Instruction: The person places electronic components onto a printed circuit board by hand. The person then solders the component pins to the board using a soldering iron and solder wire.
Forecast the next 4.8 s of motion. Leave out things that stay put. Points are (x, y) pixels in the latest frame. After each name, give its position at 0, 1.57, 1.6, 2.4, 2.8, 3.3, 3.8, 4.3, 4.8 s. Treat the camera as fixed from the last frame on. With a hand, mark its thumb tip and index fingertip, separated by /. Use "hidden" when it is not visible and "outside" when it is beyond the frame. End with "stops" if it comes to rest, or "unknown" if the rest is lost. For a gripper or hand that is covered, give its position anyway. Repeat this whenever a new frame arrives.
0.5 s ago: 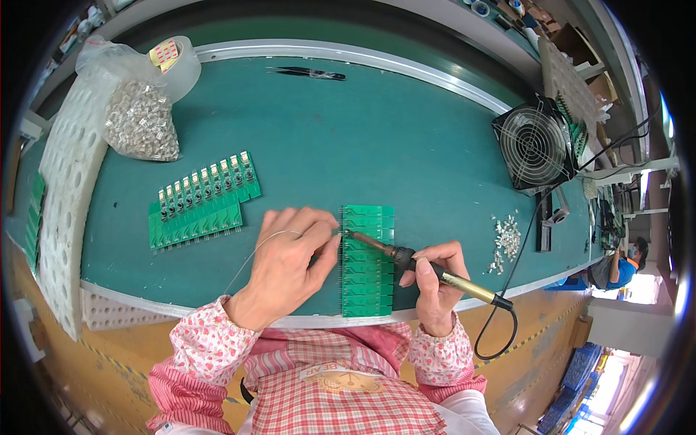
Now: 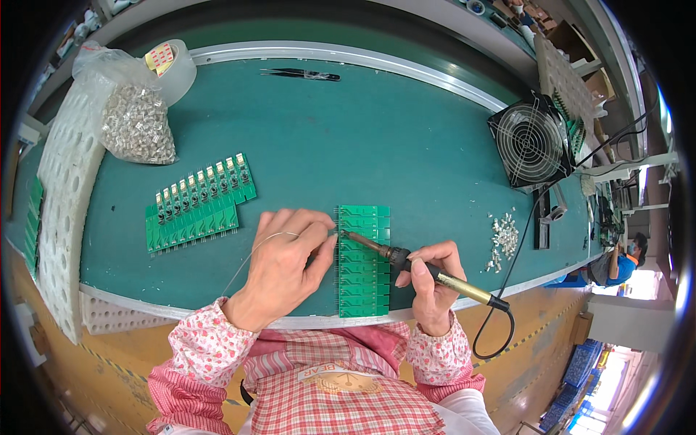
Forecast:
soldering iron with gold and black handle: (402, 259) (407, 270) (406, 269) (404, 270) (406, 265) (407, 265) (409, 266) (408, 267) (401, 274)
thin silver solder wire: (262, 243) (241, 259) stops
left hand: (327, 242)/(318, 248) (317, 263)/(302, 277) (318, 263)/(303, 277) (324, 264)/(307, 279) (322, 261)/(305, 276) stops
right hand: (416, 262)/(419, 256) (424, 269)/(423, 264) (424, 268)/(423, 263) (419, 272)/(416, 266) (424, 265)/(419, 260) (425, 266)/(419, 261) (425, 267)/(420, 261) (427, 269)/(423, 262) (413, 279)/(413, 273)

